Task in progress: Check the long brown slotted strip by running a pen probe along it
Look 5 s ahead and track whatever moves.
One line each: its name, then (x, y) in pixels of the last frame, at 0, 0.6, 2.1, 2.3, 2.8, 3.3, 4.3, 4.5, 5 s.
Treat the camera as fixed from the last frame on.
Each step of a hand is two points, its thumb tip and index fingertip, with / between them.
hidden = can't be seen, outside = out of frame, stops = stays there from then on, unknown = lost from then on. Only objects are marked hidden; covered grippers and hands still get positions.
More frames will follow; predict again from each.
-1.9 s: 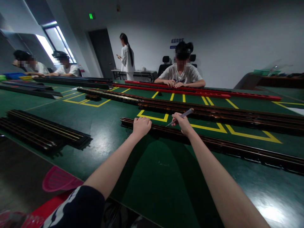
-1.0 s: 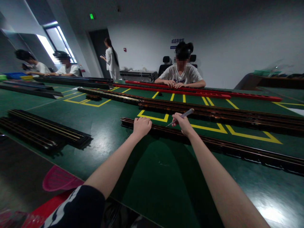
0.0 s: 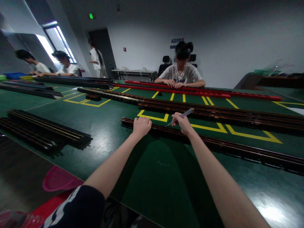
pen probe: (181, 117) (181, 117) (180, 117) (182, 118) (183, 118) (183, 118) (183, 117) (184, 118) (189, 119)
left hand: (149, 121)/(149, 125) (153, 121)/(154, 125) (151, 120)/(150, 126) (151, 120)/(151, 125) (151, 120)/(151, 125) (151, 120)/(151, 125) (151, 120)/(151, 125) (152, 120)/(152, 125) (162, 124)/(161, 127)
right hand: (171, 115)/(174, 120) (170, 114)/(174, 121) (170, 116)/(174, 121) (172, 117)/(175, 121) (173, 118)/(175, 122) (174, 118)/(176, 122) (174, 115)/(176, 121) (173, 115)/(176, 121) (178, 116)/(181, 122)

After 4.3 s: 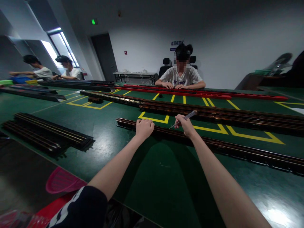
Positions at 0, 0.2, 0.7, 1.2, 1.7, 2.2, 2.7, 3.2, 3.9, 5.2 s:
pen probe: (184, 119) (184, 119) (189, 121) (197, 122) (197, 124) (197, 124) (199, 124) (197, 122) (201, 123) (210, 125)
long brown slotted strip: (205, 143) (205, 143) (208, 143) (211, 145) (211, 145) (212, 145) (212, 145) (212, 145) (215, 146) (217, 147)
left hand: (152, 122)/(152, 127) (153, 122)/(153, 127) (163, 125)/(162, 129) (167, 124)/(166, 129) (169, 125)/(165, 127) (169, 124)/(166, 130) (169, 125)/(167, 129) (169, 125)/(167, 129) (175, 127)/(174, 130) (176, 128)/(173, 132)
right hand: (174, 117)/(176, 123) (174, 117)/(176, 123) (178, 118)/(181, 124) (186, 119)/(188, 126) (185, 121)/(186, 127) (186, 122)/(187, 128) (189, 123)/(190, 128) (186, 120)/(187, 126) (191, 120)/(190, 127) (199, 122)/(198, 129)

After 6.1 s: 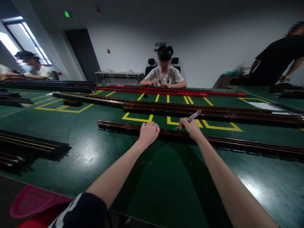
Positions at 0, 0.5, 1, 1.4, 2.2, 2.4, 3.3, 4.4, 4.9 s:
left hand: (158, 126)/(158, 129) (167, 135)/(166, 130) (164, 133)/(164, 130) (157, 132)/(158, 129) (161, 132)/(163, 127) (164, 134)/(163, 128) (164, 133)/(162, 128) (163, 132)/(163, 128) (162, 131)/(162, 127)

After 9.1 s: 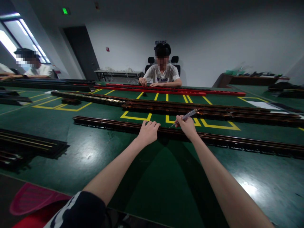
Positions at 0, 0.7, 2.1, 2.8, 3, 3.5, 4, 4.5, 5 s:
left hand: (157, 129)/(161, 126) (158, 130)/(161, 126) (165, 134)/(160, 127) (165, 132)/(160, 127) (165, 132)/(162, 127) (160, 131)/(161, 127) (158, 130)/(162, 127) stops

